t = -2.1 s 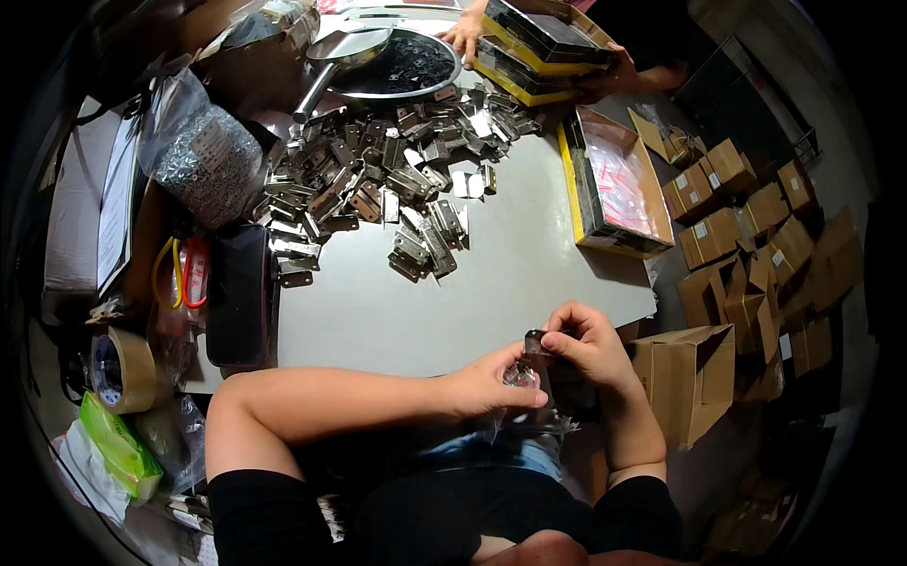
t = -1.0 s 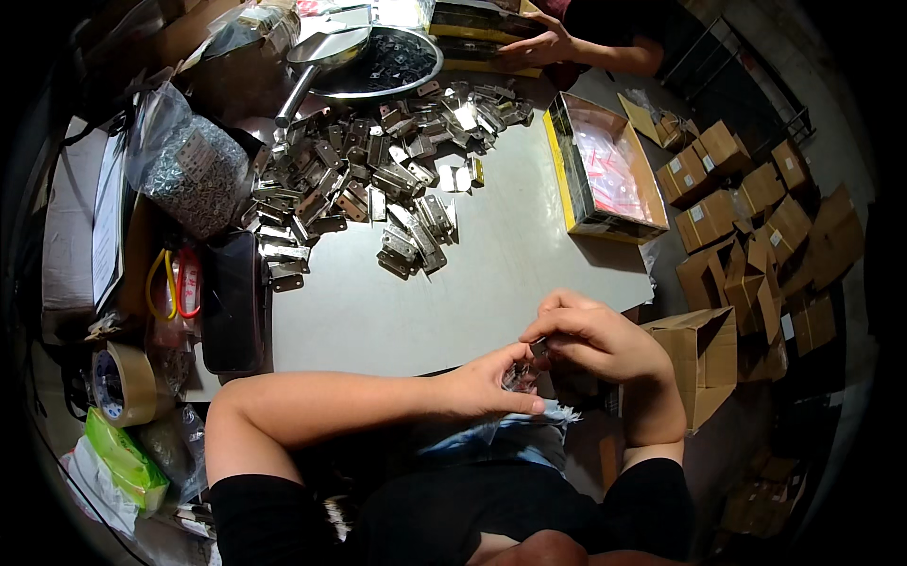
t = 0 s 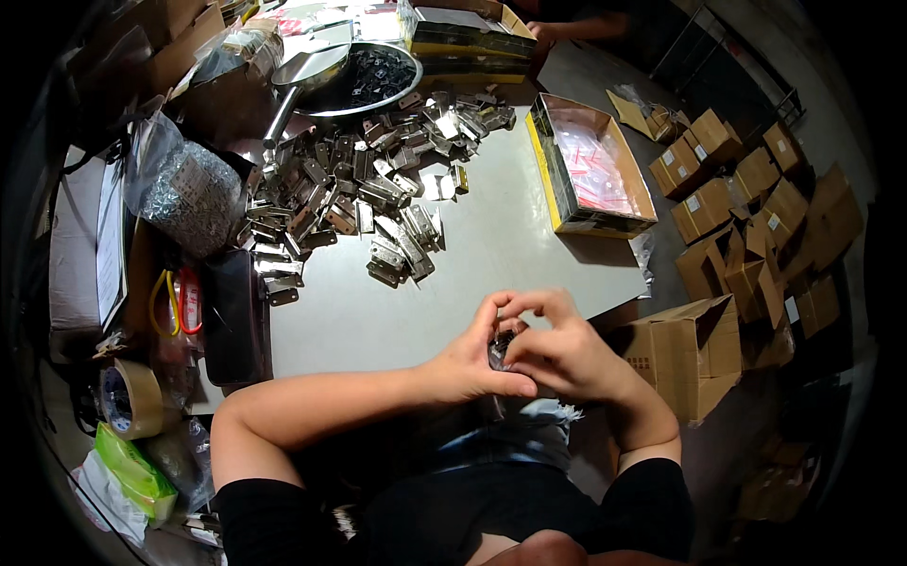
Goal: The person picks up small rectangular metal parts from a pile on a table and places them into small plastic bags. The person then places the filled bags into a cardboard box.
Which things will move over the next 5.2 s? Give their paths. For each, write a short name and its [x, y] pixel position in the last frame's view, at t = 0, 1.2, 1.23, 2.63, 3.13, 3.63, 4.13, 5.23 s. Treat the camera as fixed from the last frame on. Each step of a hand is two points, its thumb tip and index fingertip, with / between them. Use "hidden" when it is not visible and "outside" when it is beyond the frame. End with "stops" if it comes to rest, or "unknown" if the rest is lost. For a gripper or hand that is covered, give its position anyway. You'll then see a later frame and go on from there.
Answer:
small clear zip bag: [500, 354] [487, 308] [487, 309] hidden [711, 359] [711, 359] hidden hidden
small clear zip bag: hidden hidden hidden hidden hidden [595, 229] [532, 281] [506, 359]
stack of metal plates: [502, 348] [488, 308] [488, 309] hidden hidden hidden hidden hidden
left hand: [535, 376]/[527, 297] [496, 311]/[480, 272] [496, 310]/[482, 273] [494, 317]/[487, 302] [500, 320]/[491, 301] [510, 334]/[506, 293] [513, 332]/[526, 322] [524, 378]/[524, 334]
right hand: [515, 367]/[516, 356] [513, 319]/[511, 311] [514, 317]/[512, 308] [697, 287]/[701, 288] [582, 170]/[587, 166] [580, 210]/[586, 205] [535, 274]/[527, 262] [520, 404]/[521, 368]

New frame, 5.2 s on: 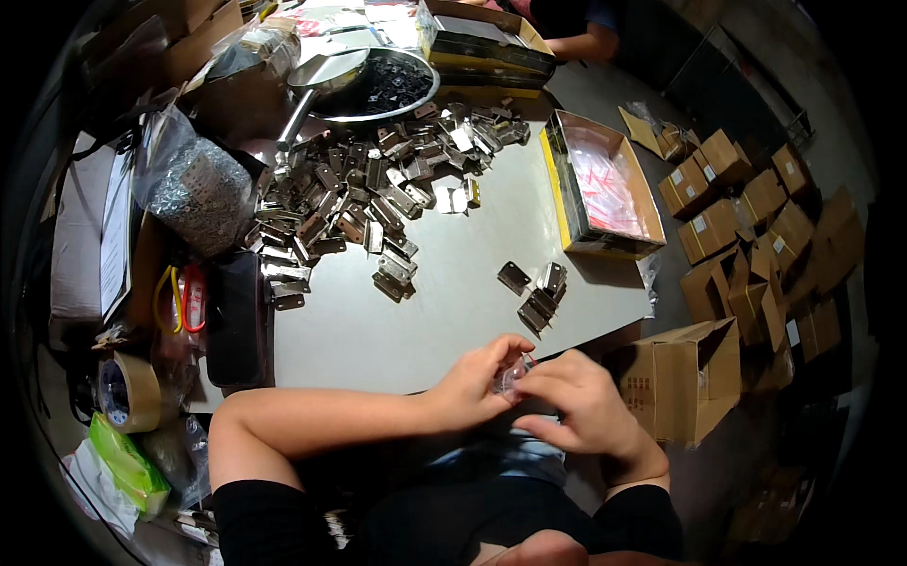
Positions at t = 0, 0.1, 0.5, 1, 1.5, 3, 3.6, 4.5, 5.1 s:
small clear zip bag: [512, 375] [519, 384] [520, 420] [516, 418] [517, 420] [516, 400] [517, 400] [510, 403] [515, 407]
rectangular metal plate: [541, 303] [541, 303] [541, 303] [540, 304] [564, 307] hidden hidden hidden hidden
left hand: [528, 395]/[531, 350] [527, 400]/[538, 357] [533, 442]/[538, 406] [528, 442]/[533, 408] [529, 441]/[532, 408] [535, 427]/[537, 402] [534, 427]/[537, 401] [533, 426]/[535, 398] [532, 432]/[535, 407]
right hand: [523, 420]/[526, 385] [509, 443]/[514, 405] [552, 317]/[557, 311] [536, 331]/[545, 323] [567, 326]/[570, 318] [557, 285]/[547, 266] [540, 277]/[534, 267] [530, 399]/[522, 381] [556, 308]/[557, 279]

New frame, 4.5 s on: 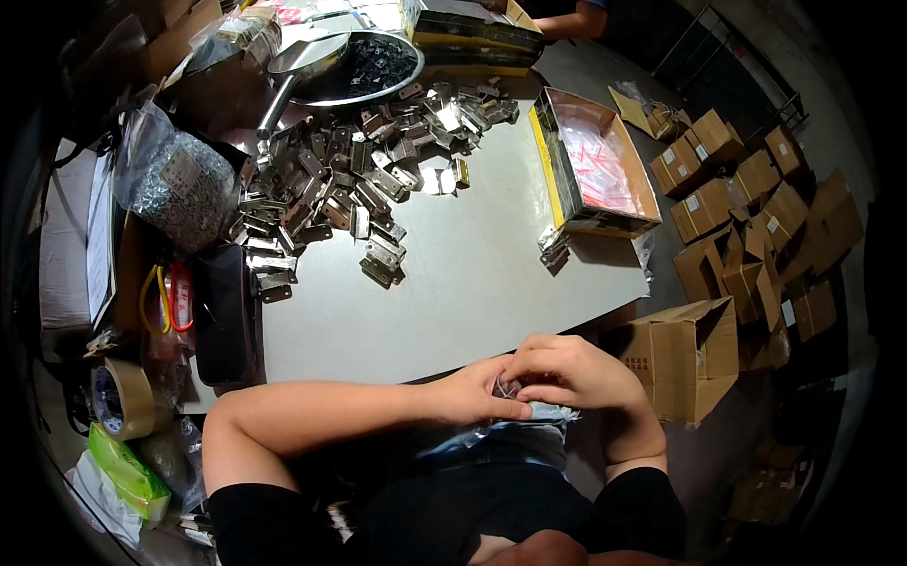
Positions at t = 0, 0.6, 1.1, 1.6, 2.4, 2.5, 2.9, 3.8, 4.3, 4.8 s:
small clear zip bag: [506, 389] [512, 393] [510, 381] [511, 384] [508, 381] [509, 386] [508, 382] [505, 370] [495, 314] [500, 318]
stack of metal plates: [554, 252] [534, 269] [522, 313] [534, 311] [526, 357] [525, 368] [520, 369] [515, 369] [502, 316] [506, 322]
left hand: [530, 412]/[531, 383] [530, 418]/[531, 391] [533, 404]/[532, 381] [532, 408]/[533, 384] [531, 408]/[531, 383] [529, 413]/[532, 387] [535, 411]/[532, 381] [532, 408]/[535, 345] [504, 332]/[501, 284] [491, 300]/[493, 303]
right hand: [526, 385]/[517, 367] [549, 290]/[548, 260] [538, 318]/[534, 300] [562, 307]/[560, 296] [542, 365]/[531, 356] [541, 381]/[530, 373] [532, 387]/[525, 372] [520, 402]/[523, 392] [514, 338]/[521, 326] [515, 317]/[517, 309]

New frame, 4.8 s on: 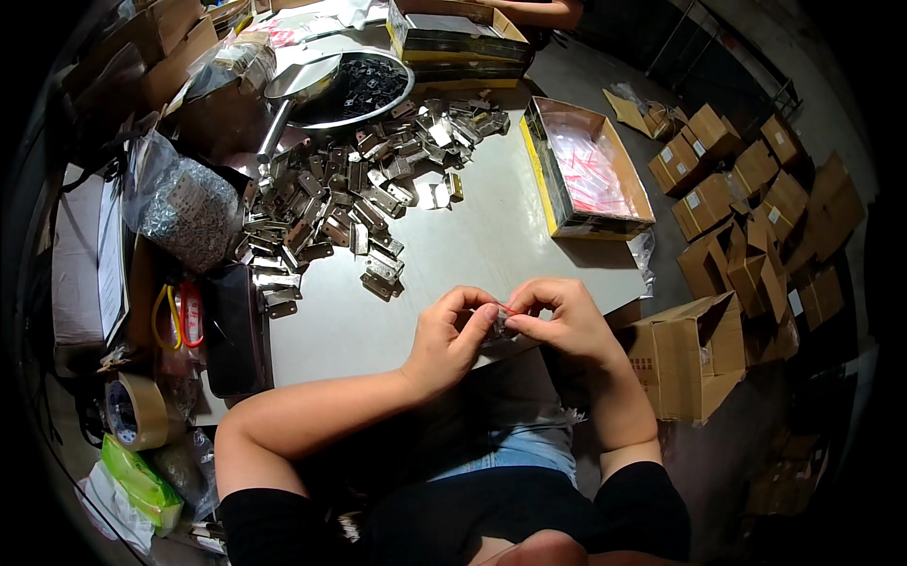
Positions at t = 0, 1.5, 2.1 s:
small clear zip bag: [499, 325] [712, 359] [712, 359]
left hand: [488, 309]/[490, 311] [481, 324]/[477, 313] [500, 333]/[498, 303]
right hand: [511, 324]/[513, 316] [593, 188]/[592, 181] [568, 275]/[562, 265]

